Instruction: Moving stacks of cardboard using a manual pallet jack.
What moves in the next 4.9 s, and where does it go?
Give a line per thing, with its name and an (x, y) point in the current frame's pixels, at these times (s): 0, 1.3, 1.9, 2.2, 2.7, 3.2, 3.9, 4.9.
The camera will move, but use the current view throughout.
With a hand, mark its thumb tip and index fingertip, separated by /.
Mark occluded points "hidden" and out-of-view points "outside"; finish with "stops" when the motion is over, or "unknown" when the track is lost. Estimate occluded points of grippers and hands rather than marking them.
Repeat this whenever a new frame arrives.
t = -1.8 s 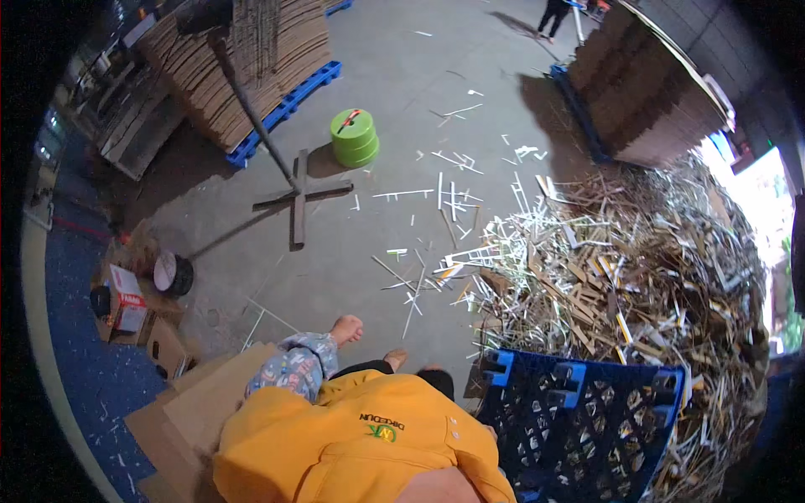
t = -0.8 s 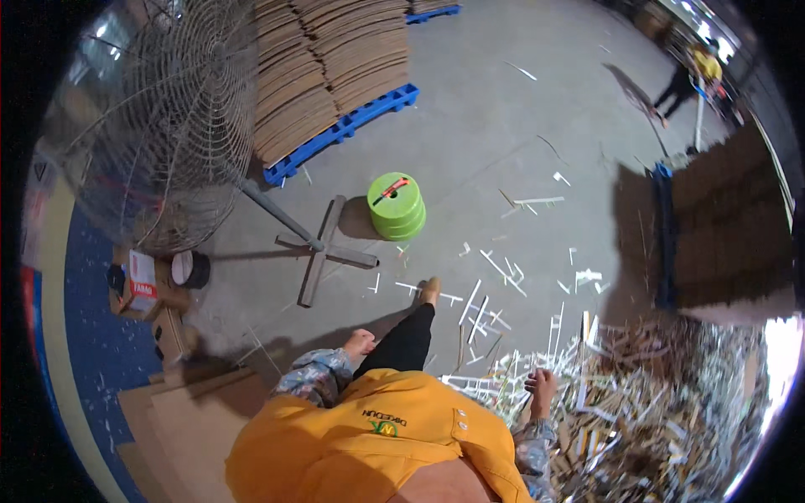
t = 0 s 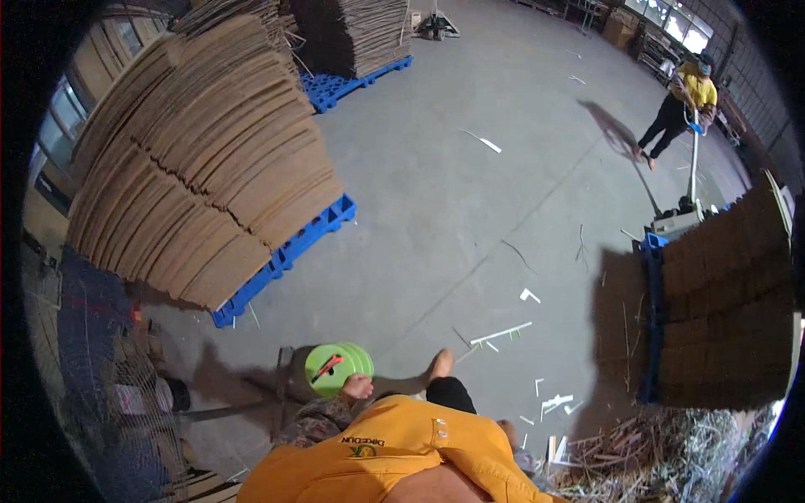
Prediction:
white manual pallet jack with black and blue handle: (435, 23) (435, 23) (435, 23) (435, 23) (435, 23) (435, 23) (450, 25) (462, 14)
left hand: (367, 377)/(370, 381) (419, 269)/(418, 273) (437, 215)/(437, 218) (440, 179)/(439, 181) (458, 190)/(458, 193) (442, 131)/(440, 135) (429, 48)/(426, 50) outside
right hand: (474, 399)/(474, 401) (546, 294)/(546, 298) (546, 283)/(547, 289) (557, 287)/(560, 289) (540, 100)/(539, 104) (515, 67)/(514, 73) (464, 2)/outside (531, 10)/(529, 12)

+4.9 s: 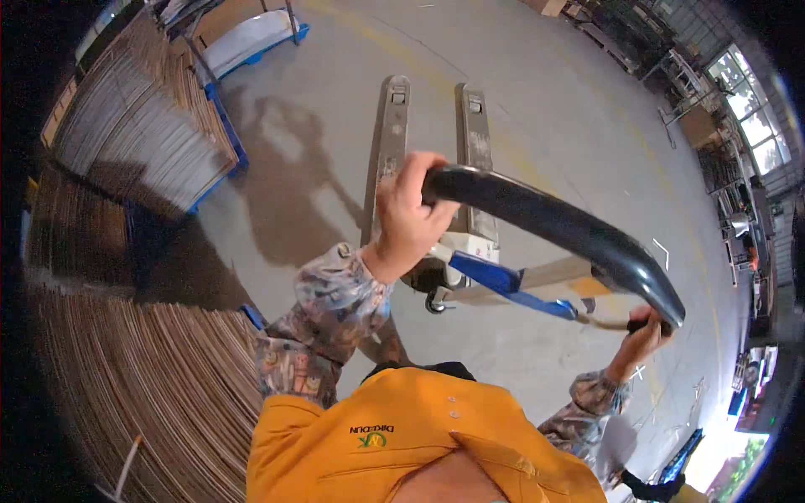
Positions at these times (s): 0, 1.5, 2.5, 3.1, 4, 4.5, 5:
white manual pallet jack with black and blue handle: (468, 258) (434, 287) (441, 261) (438, 249) (398, 246) (402, 255) (423, 235)
left hand: (457, 188)/(442, 163) (484, 128)/(465, 111) (452, 147)/(437, 132) (425, 137)/(403, 121) (333, 161)/(306, 158) (321, 147)/(292, 146) (335, 138)/(302, 135)
right hand: (656, 307)/(647, 314) (656, 336)/(657, 331) (666, 234)/(664, 234) (638, 146)/(636, 156) (549, 73)/(543, 83) (577, 87)/(569, 101) (541, 24)/(535, 16)

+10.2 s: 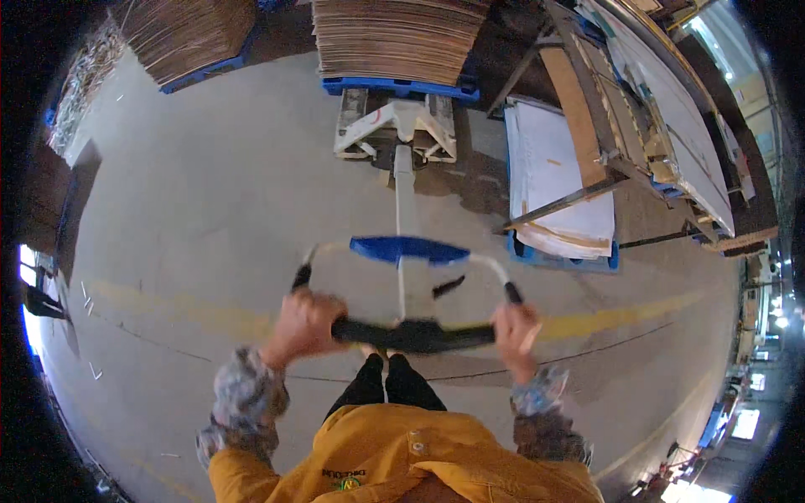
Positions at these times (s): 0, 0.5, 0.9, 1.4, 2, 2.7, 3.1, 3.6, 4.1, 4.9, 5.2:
white manual pallet jack with black and blue handle: (404, 163) (404, 166) (415, 157) (412, 171) (401, 146) (421, 150) (387, 154) (359, 92) (207, 124) (317, 119) (285, 127)
stack of cardboard sheets on a blue pallet: (398, 40) (396, 33) (408, 38) (423, 43) (423, 2) (443, 12) (405, 11) outside outside outside outside
left hand: (349, 337)/(335, 318) (358, 360)/(348, 343) (362, 338)/(351, 319) (334, 335)/(327, 321) (314, 332)/(310, 326) (303, 279)/(300, 272) (299, 312)/(297, 304) (282, 296)/(272, 284) (177, 265)/(168, 251) (277, 298)/(270, 291) (276, 231)/(263, 217)
right hand: (499, 310)/(505, 317) (477, 335)/(485, 345) (507, 317)/(510, 315) (454, 315)/(463, 324) (405, 314)/(410, 317) (424, 258)/(431, 265) (390, 295)/(400, 302) (405, 274)/(414, 283) (293, 234)/(311, 241) (413, 288)/(424, 293) (433, 188)/(439, 196)

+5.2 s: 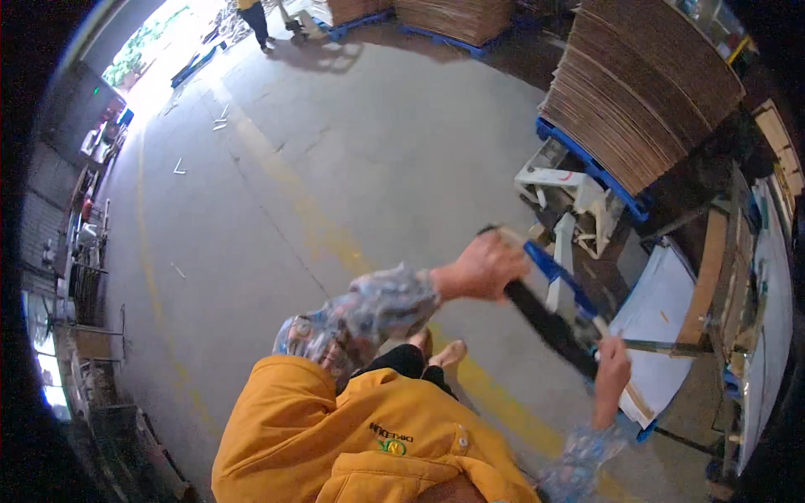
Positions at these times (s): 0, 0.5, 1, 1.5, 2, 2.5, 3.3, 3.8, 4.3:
white manual pallet jack with black and blue handle: (566, 226) (448, 245) (301, 209) (255, 152) (246, 108) (243, 88) (181, 72) (193, 85) (169, 72)
stack of cardboard sheets on a blue pallet: (635, 101) (505, 62) (305, 80) (259, 67) (256, 45) (253, 32) (197, 21) (207, 38) (180, 31)
left hand: (512, 288)/(515, 275) (341, 354)/(349, 346) (205, 280)/(206, 270) (187, 234)/(188, 233) (175, 190)/(176, 191) (187, 163)/(188, 163) (169, 91)/(170, 87) (165, 117)/(167, 113) (151, 104)/(151, 99)
right hand: (608, 339)/(604, 345) (414, 404)/(420, 411) (289, 296)/(282, 309) (248, 180)/(242, 195) (234, 127)/(228, 134) (228, 102)/(224, 112) (155, 115)/(158, 120) (158, 137)/(161, 144) (138, 120)/(140, 125)

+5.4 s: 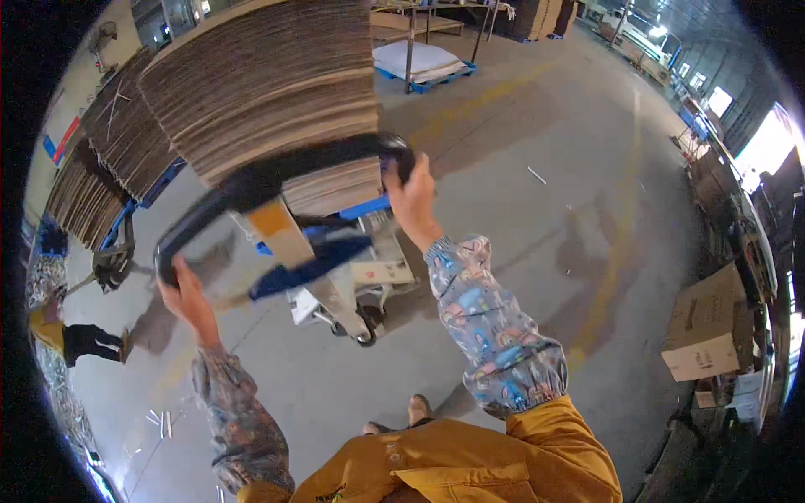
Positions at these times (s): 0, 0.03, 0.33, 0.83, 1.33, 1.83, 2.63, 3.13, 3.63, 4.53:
white manual pallet jack with black and blue handle: (342, 287) (336, 292) (298, 283) (257, 263) (245, 244) (277, 246) (457, 175) (438, 198) (471, 146) (429, 112)
stack of cardboard sheets on a blue pallet: (270, 101) (263, 104) (233, 129) (214, 113) (207, 101) (226, 103) (355, 83) (314, 125) (315, 64) (288, 69)
left hand: (174, 266)/(175, 270) (173, 272)/(172, 276) (174, 329)/(168, 322) (168, 283)/(167, 296) (170, 252)/(166, 260) (232, 169)/(226, 166) (428, 80)/(419, 79) (424, 88)/(413, 85) (441, 59)/(431, 63) (395, 47)/(377, 49)
right hand: (390, 169)/(405, 163) (393, 172)/(407, 167) (416, 222)/(430, 211) (464, 317)/(459, 300) (393, 332)/(407, 343) (407, 358)/(425, 337) (539, 205)/(559, 198) (556, 203)/(567, 205) (593, 130)/(597, 136) (516, 57)/(519, 62)

